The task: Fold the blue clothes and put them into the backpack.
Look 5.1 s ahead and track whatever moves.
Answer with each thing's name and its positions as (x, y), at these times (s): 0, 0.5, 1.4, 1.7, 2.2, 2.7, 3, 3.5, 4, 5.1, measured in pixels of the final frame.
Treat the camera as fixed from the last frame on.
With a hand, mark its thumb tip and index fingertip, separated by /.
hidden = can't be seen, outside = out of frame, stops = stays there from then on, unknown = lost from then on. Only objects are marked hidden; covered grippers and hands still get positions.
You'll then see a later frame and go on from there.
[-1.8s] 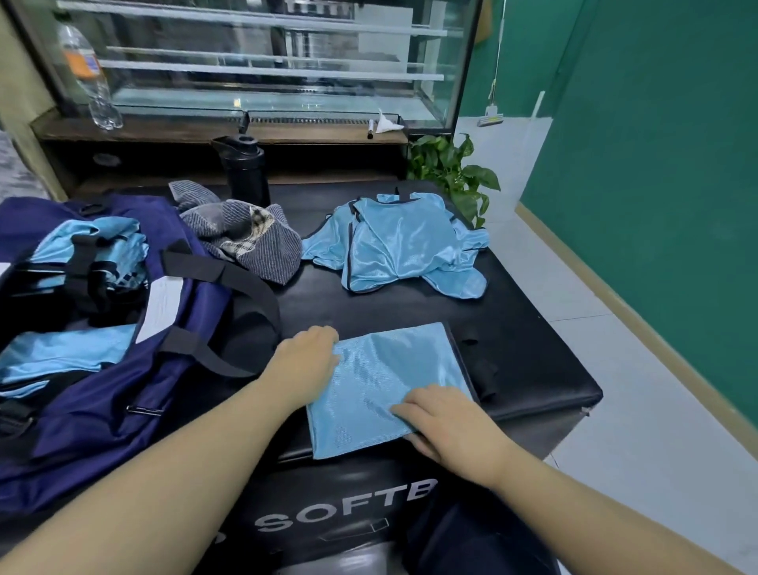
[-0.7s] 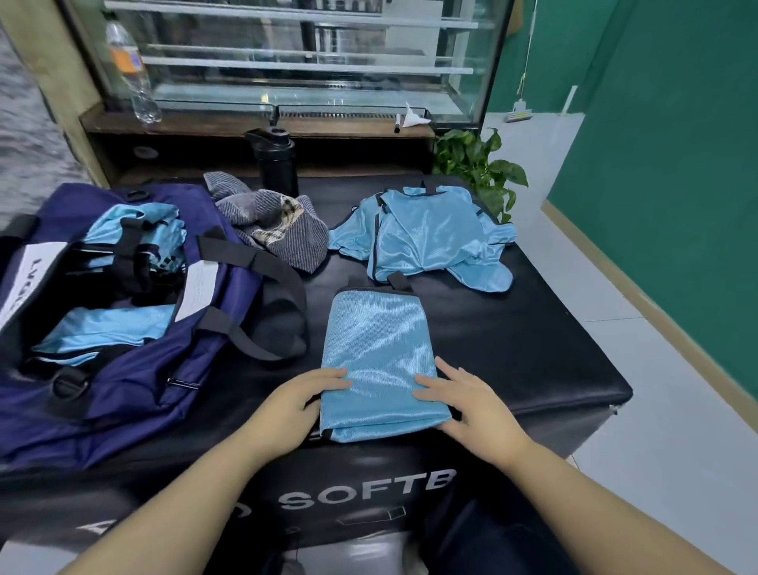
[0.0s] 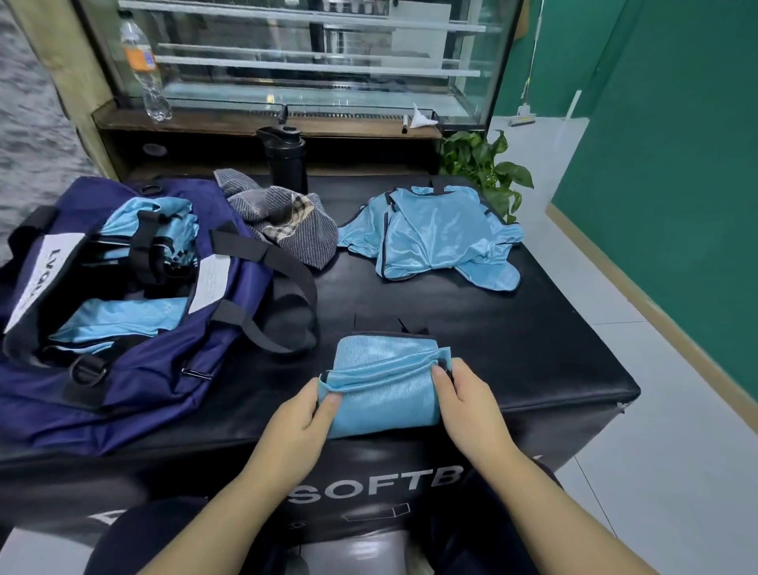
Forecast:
light blue sports bib with black trim: (384, 385) (387, 387) (360, 368) (299, 333) (197, 280) (124, 299) (141, 313) (121, 315) (109, 317) (109, 317)
left hand: (335, 391)/(344, 395) (342, 357)/(331, 374) (352, 325)/(342, 308) (292, 305)/(263, 279) (148, 298)/(139, 285) (40, 273)/(48, 271) (104, 269)/(97, 273) (183, 320)/(171, 293) (308, 301)/(306, 280) (319, 323)/(309, 315)
right hand: (436, 365)/(439, 391) (434, 354)/(441, 380) (347, 331)/(319, 274) (281, 305)/(293, 284) (230, 245)/(237, 266) (167, 290)/(156, 294) (164, 313)/(158, 303) (197, 314)/(173, 297) (336, 314)/(319, 282) (421, 256)/(426, 263)

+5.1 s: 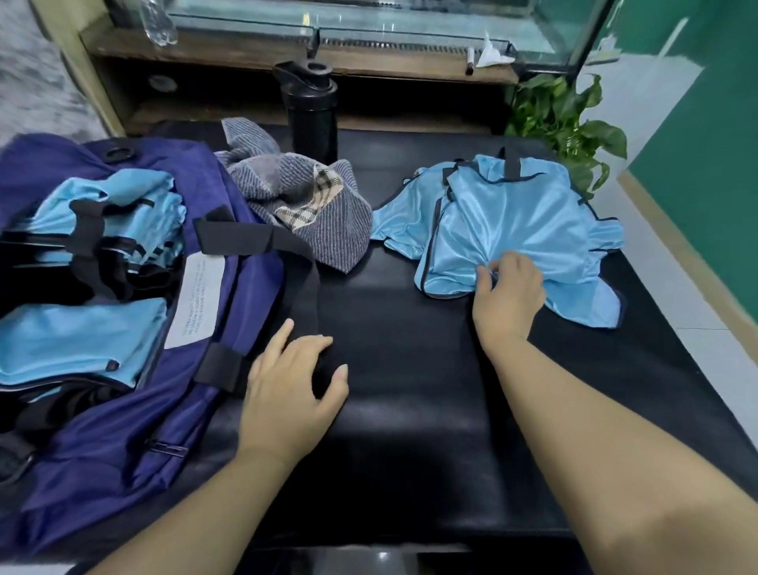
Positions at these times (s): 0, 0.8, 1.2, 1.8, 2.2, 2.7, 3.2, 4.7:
light blue sports bib with black trim: (512, 235) (465, 369) (438, 414) (406, 475) (403, 475) (393, 489) (392, 485) (437, 464)
left hand: (339, 368)/(328, 345) (418, 469)/(416, 399) (362, 431)/(361, 464) (332, 434)/(337, 448) (424, 503)/(457, 420) (299, 390)/(305, 400) (303, 431)/(296, 455) (285, 408)/(291, 444)
right hand: (485, 266)/(490, 275) (436, 405)/(446, 430) (458, 434)/(492, 375) (486, 469)/(458, 456) (482, 460)/(483, 433) (543, 424)/(532, 432) (472, 426)/(478, 387) (558, 400)/(614, 371)

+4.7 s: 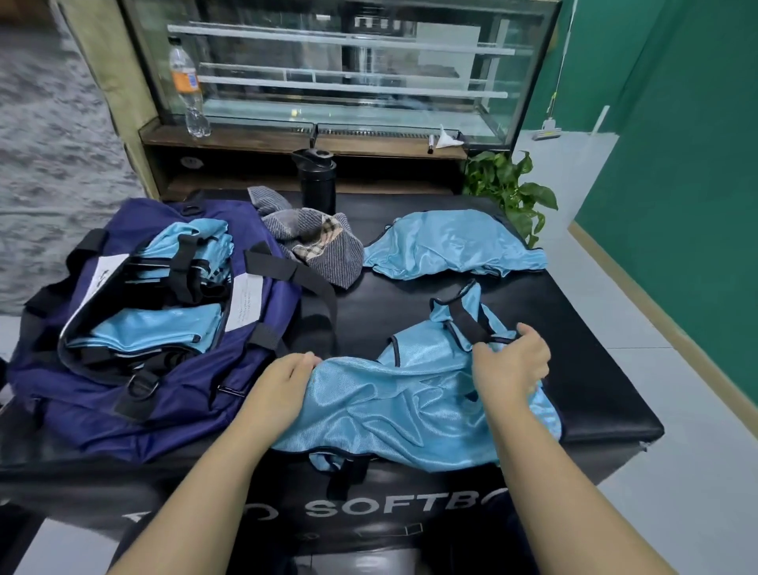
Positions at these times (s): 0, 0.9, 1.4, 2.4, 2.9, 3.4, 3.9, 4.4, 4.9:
light blue sports bib with black trim: (415, 401) (423, 406) (421, 383) (367, 346) (348, 362) (340, 355) (367, 381) (361, 372) (348, 371)
left hand: (314, 355)/(319, 378) (318, 348)/(317, 353) (367, 270)/(353, 255) (304, 269)/(281, 161) (316, 257)/(316, 224) (258, 223)/(268, 241) (242, 271)/(260, 274) (232, 290)/(248, 290) (246, 299)/(254, 299)
right hand: (488, 348)/(521, 329) (425, 371)/(440, 359) (364, 251)/(351, 266) (382, 274)/(383, 183) (344, 261)/(331, 208) (333, 247)/(340, 269) (302, 332)/(300, 336) (339, 309)/(353, 293) (310, 293)/(312, 288)

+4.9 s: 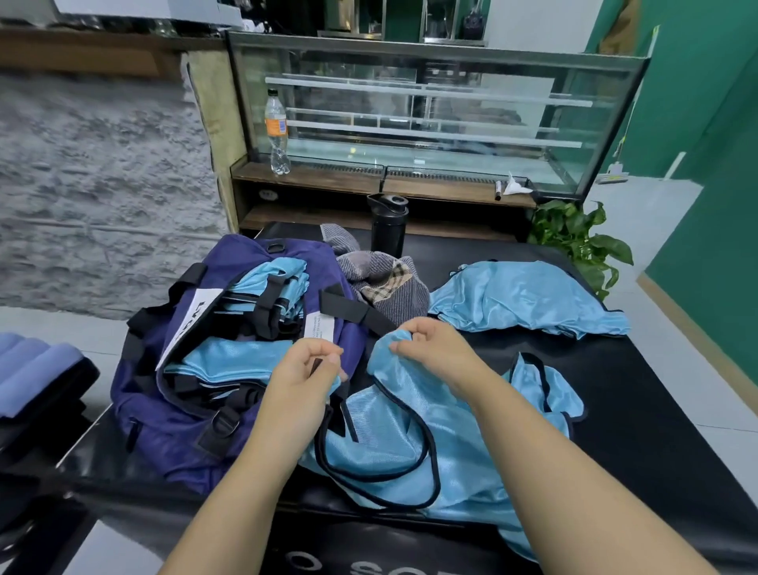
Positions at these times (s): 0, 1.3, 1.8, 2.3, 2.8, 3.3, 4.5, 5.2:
light blue sports bib with black trim: (426, 439) (546, 510) (537, 516) (537, 519) (540, 524) (526, 499) (661, 420) (733, 121)
left hand: (334, 353)/(343, 354) (474, 312)/(485, 331) (419, 333)/(441, 330) (489, 392)/(533, 367) (521, 388)/(501, 399) (506, 415)/(495, 418) outside/(637, 4) unknown
right hand: (388, 347)/(392, 343) (610, 293)/(601, 332) (601, 322)/(637, 361) (533, 366)/(495, 366) (521, 377)/(482, 378) (562, 372)/(524, 382) outside unknown

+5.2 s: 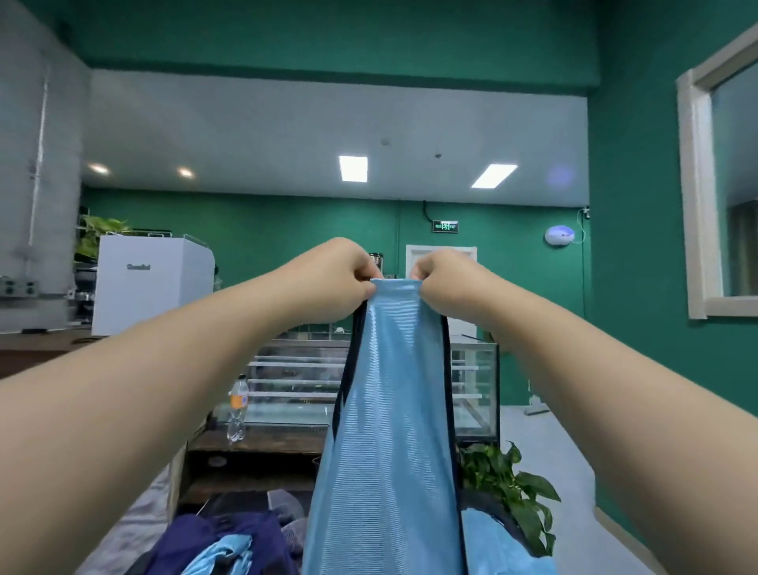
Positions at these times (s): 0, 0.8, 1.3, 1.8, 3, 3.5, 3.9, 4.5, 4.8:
light blue sports bib with black trim: (388, 474) (389, 486) (408, 490) (462, 537) outside outside outside outside outside
left hand: (374, 281)/(380, 300) (406, 354)/(408, 359) (387, 416)/(367, 421) (429, 439)/(413, 444) (357, 553)/(351, 549) outside outside outside outside
right hand: (436, 284)/(419, 296) (398, 292)/(391, 303) (491, 306)/(483, 308) (513, 307)/(510, 321) (431, 458)/(431, 466) (421, 502)/(419, 508) (417, 551)/(417, 552) outside outside

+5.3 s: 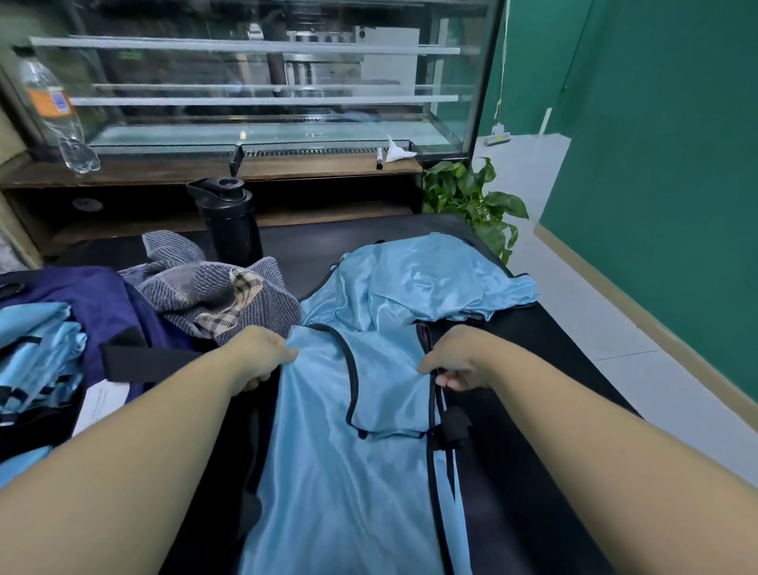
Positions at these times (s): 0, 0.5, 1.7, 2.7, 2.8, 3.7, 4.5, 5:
light blue sports bib with black trim: (355, 462) (376, 449) (388, 497) (397, 507) (393, 502) (387, 487) (376, 448) (385, 517)
left hand: (296, 351)/(279, 354) (291, 335)/(301, 316) (404, 424)/(403, 382) (428, 439)/(438, 399) (403, 416)/(419, 382) (326, 384)/(306, 374) (277, 330)/(296, 331) outside
right hand: (424, 372)/(434, 366) (442, 333)/(446, 325) (461, 395)/(471, 375) (424, 340)/(402, 325) (405, 370)/(390, 357) (459, 356)/(442, 357) (446, 346)/(455, 333) (486, 566)/(471, 503)

